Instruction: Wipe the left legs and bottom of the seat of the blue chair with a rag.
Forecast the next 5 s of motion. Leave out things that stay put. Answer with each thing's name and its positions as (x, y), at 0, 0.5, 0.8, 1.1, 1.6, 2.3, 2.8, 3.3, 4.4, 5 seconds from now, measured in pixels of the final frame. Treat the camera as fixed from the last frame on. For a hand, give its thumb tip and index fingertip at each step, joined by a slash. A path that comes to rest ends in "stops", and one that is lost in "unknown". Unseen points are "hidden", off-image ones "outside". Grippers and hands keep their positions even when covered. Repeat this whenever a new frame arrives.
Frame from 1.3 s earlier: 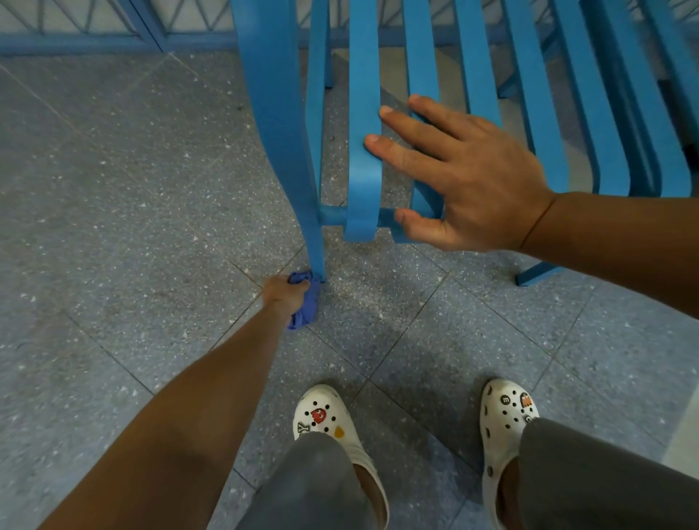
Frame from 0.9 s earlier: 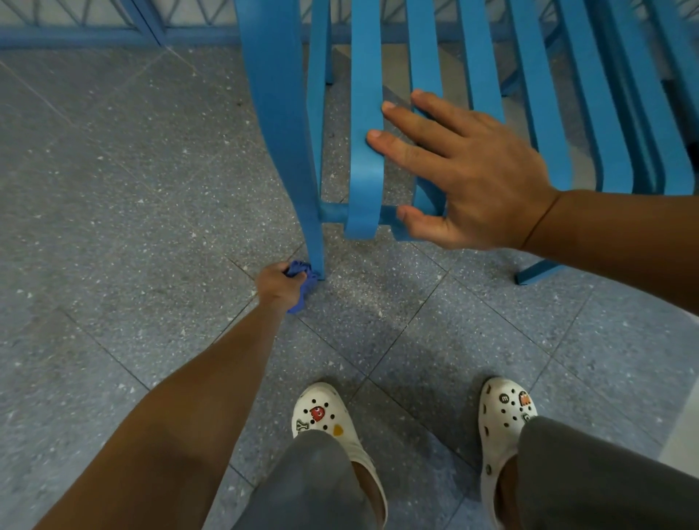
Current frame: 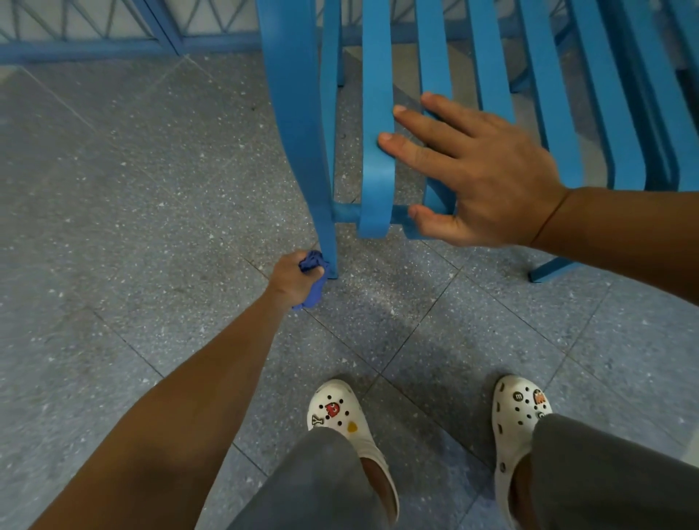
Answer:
blue rag: (313, 279) (317, 278) (312, 274) (320, 285) (326, 295) (327, 279) (318, 275) (302, 241) (355, 298) (602, 352)
left hand: (318, 267)/(320, 267) (325, 269)/(311, 272) (321, 263)/(313, 264) (330, 274)/(319, 275) (339, 276)/(323, 276) (337, 258)/(320, 261) (328, 253)/(314, 257) (311, 218)/(296, 190) (378, 252)/(362, 222) (587, 269)/(583, 268)
right hand: (410, 199)/(391, 122) (409, 199)/(393, 123) (410, 198)/(391, 122) (410, 198)/(393, 123) (412, 196)/(394, 122) (410, 197)/(393, 121) (409, 202)/(392, 122) (415, 206)/(393, 121) (470, 314)/(445, 236) (673, 400)/(632, 267)

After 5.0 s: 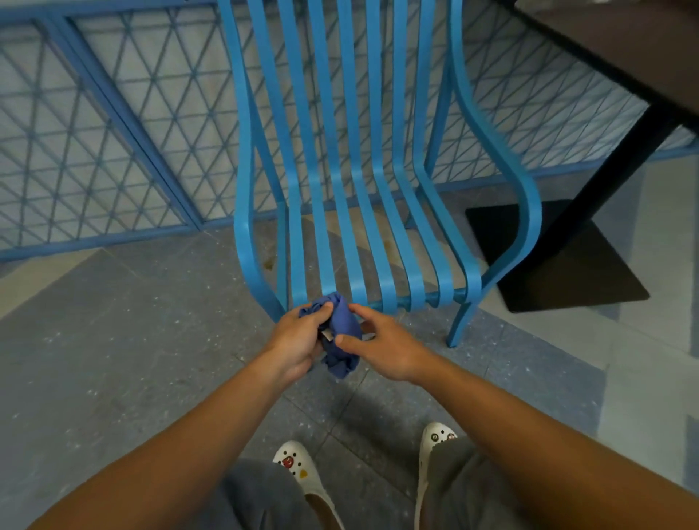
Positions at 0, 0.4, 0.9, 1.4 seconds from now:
blue rag: (339, 333) (376, 285) (493, 181) outside
left hand: (331, 305)/(337, 306) (367, 270)/(375, 259) (452, 131)/(473, 149) outside
right hand: (337, 336)/(341, 301) (382, 285)/(375, 258) (508, 174)/(491, 154) outside

